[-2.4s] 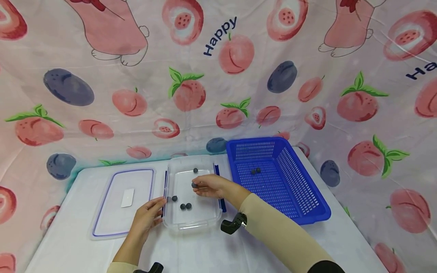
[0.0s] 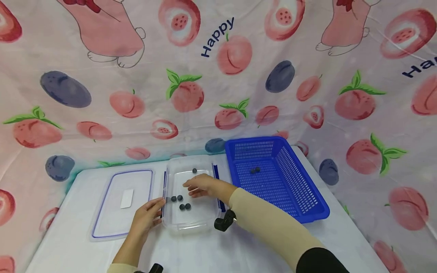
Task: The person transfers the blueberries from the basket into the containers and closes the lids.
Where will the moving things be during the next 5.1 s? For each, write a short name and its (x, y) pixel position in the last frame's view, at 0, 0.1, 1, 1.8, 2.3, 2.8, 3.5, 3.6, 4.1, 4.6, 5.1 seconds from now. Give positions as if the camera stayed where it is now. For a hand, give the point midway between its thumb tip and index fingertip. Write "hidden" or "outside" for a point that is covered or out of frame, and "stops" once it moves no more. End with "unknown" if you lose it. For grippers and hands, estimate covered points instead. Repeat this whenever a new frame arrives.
dark blueberry: (257, 170) (257, 170) (257, 170) (255, 169) (257, 167) (249, 161) (238, 165) (237, 165) (238, 166) (237, 168) (235, 169)
right hand: (187, 185) (189, 179) (261, 164) (258, 168) (258, 163) (250, 161) (240, 163) (240, 163) (240, 164) (239, 166) (236, 166)

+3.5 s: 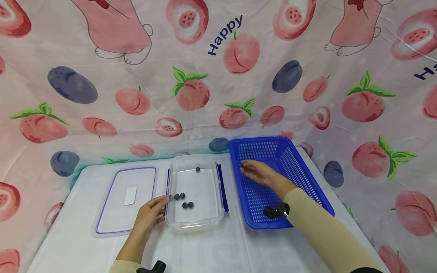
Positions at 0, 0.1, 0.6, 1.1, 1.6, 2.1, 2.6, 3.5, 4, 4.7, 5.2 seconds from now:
dark blueberry: (242, 165) (242, 165) (243, 167) (241, 168) (240, 170) (235, 170) (232, 170) (221, 175) (210, 179) (200, 182) (196, 184)
right hand: (245, 163) (244, 163) (245, 165) (243, 166) (241, 167) (235, 168) (233, 167) (221, 173) (210, 178) (201, 181) (197, 182)

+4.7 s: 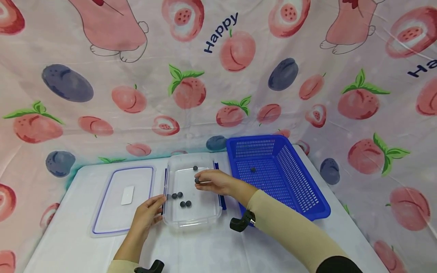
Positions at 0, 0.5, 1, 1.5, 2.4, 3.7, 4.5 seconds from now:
dark blueberry: (197, 180) (193, 183) (190, 185) (191, 192) (184, 197) stops
right hand: (198, 179) (194, 180) (192, 183) (190, 189) (191, 191) (254, 165) (252, 169)

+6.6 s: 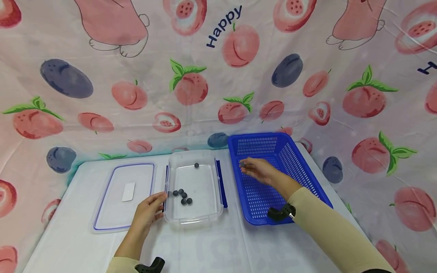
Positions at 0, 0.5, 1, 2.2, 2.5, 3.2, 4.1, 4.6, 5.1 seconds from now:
dark blueberry: (242, 163) (236, 165) (229, 168) (200, 181) (195, 182) (193, 182) (189, 190) (188, 192) (187, 194)
right hand: (243, 161) (237, 162) (230, 165) (201, 178) (197, 179) (193, 180) (190, 188) stops

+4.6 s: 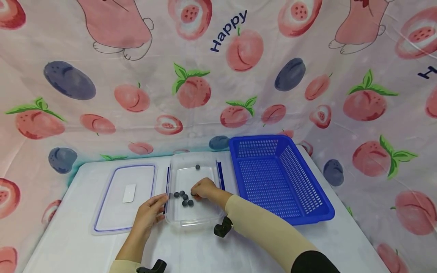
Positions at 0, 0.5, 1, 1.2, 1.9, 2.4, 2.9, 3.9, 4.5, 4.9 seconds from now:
clear plastic lid with blue seal: (127, 197) (127, 197) (127, 197) (127, 197) (127, 197) (127, 197) (128, 198) (112, 200) (120, 193) (127, 188)
left hand: (169, 195) (169, 195) (156, 195) (133, 195) (88, 211) (95, 214) (96, 215) (73, 222) (82, 213) (131, 217)
right hand: (193, 192) (193, 193) (191, 186) (184, 182) (126, 213) (150, 207) (152, 209) (141, 210) (148, 201) (154, 196)

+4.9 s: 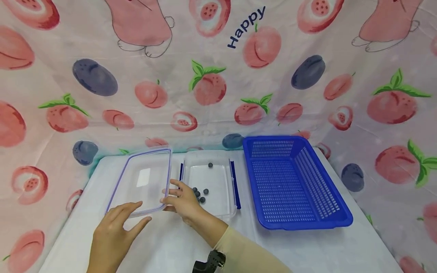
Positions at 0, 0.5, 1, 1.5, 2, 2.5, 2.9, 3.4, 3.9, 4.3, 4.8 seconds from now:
clear plastic lid with blue seal: (142, 180) (145, 180) (145, 181) (149, 173) (161, 170) (154, 171) (145, 177) (143, 175) (166, 180) (183, 179) (201, 178)
left hand: (145, 208) (152, 209) (155, 209) (149, 206) (153, 211) (136, 195) (136, 170) (113, 176) (137, 184) (157, 183) (175, 179)
right hand: (167, 190) (169, 189) (170, 187) (168, 177) (147, 185) (156, 183) (158, 184) (174, 175) (195, 173) (210, 172) (226, 171)

